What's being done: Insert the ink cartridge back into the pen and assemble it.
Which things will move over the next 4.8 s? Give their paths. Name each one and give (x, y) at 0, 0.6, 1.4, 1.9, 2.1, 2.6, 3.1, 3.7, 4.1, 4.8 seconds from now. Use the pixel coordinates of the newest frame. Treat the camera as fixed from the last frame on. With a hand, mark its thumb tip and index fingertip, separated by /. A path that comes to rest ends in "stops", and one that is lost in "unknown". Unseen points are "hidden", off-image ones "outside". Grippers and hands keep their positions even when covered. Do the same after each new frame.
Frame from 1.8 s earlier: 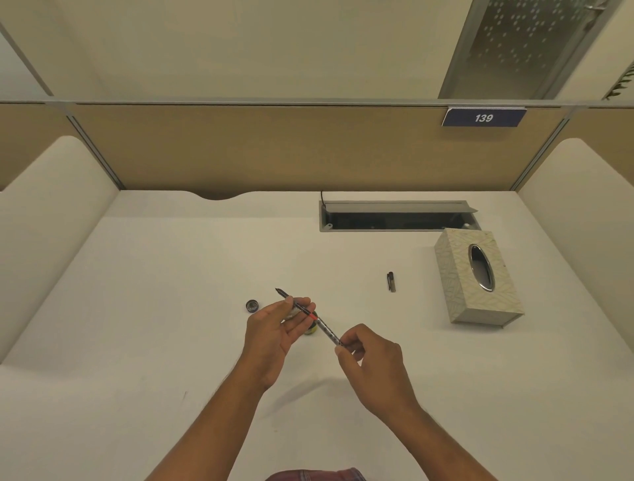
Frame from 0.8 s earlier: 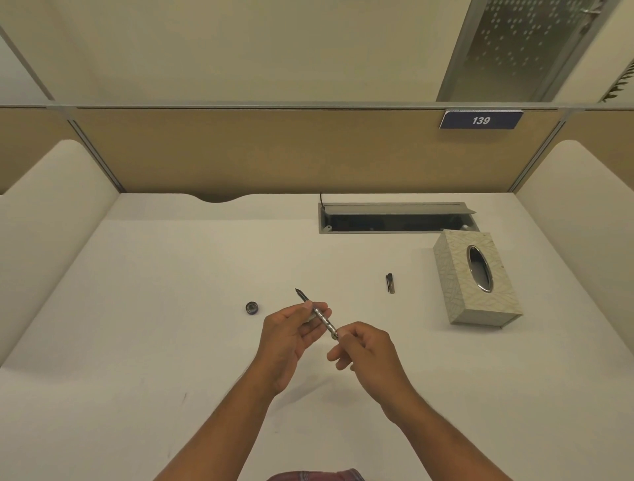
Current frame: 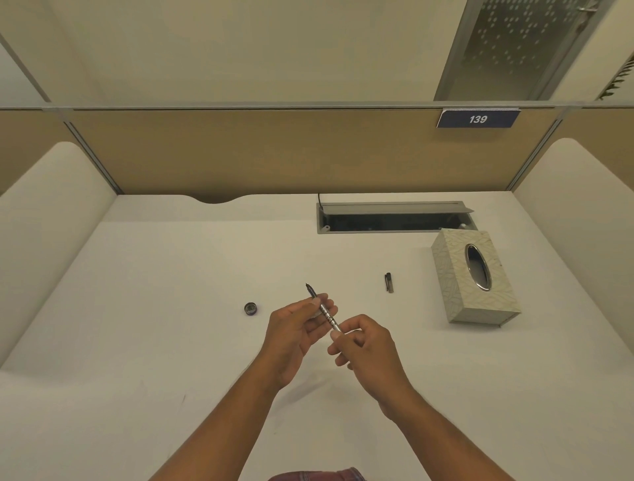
left hand: (316, 304)/(327, 302) (318, 300)/(333, 302) (321, 301)/(336, 304) stops
right hand: (335, 330)/(338, 334) (334, 328)/(331, 333) (340, 329)/(333, 336) (341, 328)/(331, 335) (331, 331)/(338, 330) (334, 329)/(341, 332) (337, 329)/(341, 336) (349, 324)/(338, 338) (336, 327)/(342, 334) (344, 325)/(335, 337)

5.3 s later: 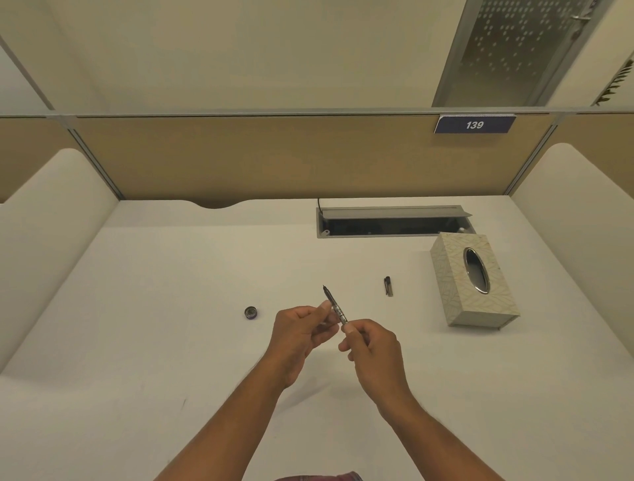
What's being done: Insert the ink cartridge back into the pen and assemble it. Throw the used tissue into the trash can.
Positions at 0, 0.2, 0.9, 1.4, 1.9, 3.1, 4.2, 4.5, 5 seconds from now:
black and silver fountain pen: (341, 314) (341, 314) (350, 311) (384, 314) (381, 315) (375, 318) stops
small crumpled white tissue: hidden hidden hidden hidden hidden (344, 338) (327, 370) (341, 380) (442, 437)
left hand: (326, 303)/(336, 321) (327, 307)/(338, 315) (336, 318)/(347, 321) (340, 337)/(346, 341) (339, 338)/(346, 342) (339, 327)/(344, 330) (317, 371)/(326, 367) (331, 386)/(337, 369) (443, 437)/(440, 421)
right hand: (351, 326)/(341, 335) (352, 326)/(340, 335) (363, 326)/(354, 333) (389, 322)/(387, 329) (385, 321)/(388, 327) (343, 333)/(339, 335) (327, 367)/(325, 368) (346, 382)/(345, 377) (452, 440)/(441, 423)

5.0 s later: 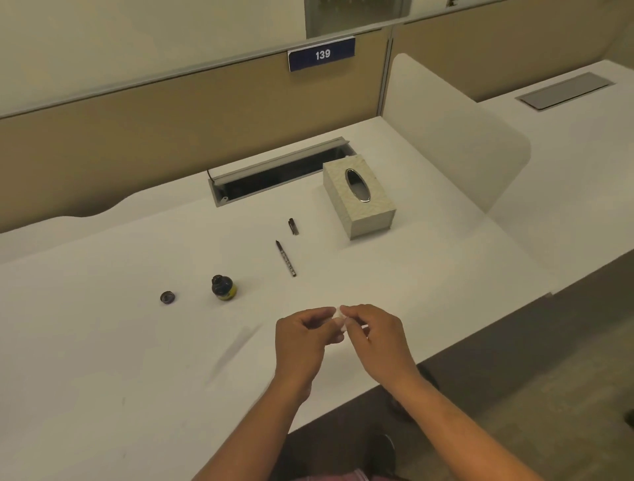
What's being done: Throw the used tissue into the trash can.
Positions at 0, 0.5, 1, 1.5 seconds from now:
small crumpled white tissue: (340, 318) (410, 341) (441, 376) (455, 390)
left hand: (339, 317)/(336, 307) (408, 337)/(416, 337) (439, 364)/(445, 368) (453, 403)/(447, 379)
right hand: (347, 317)/(338, 309) (417, 342)/(411, 339) (447, 377)/(442, 370) (460, 393)/(457, 391)

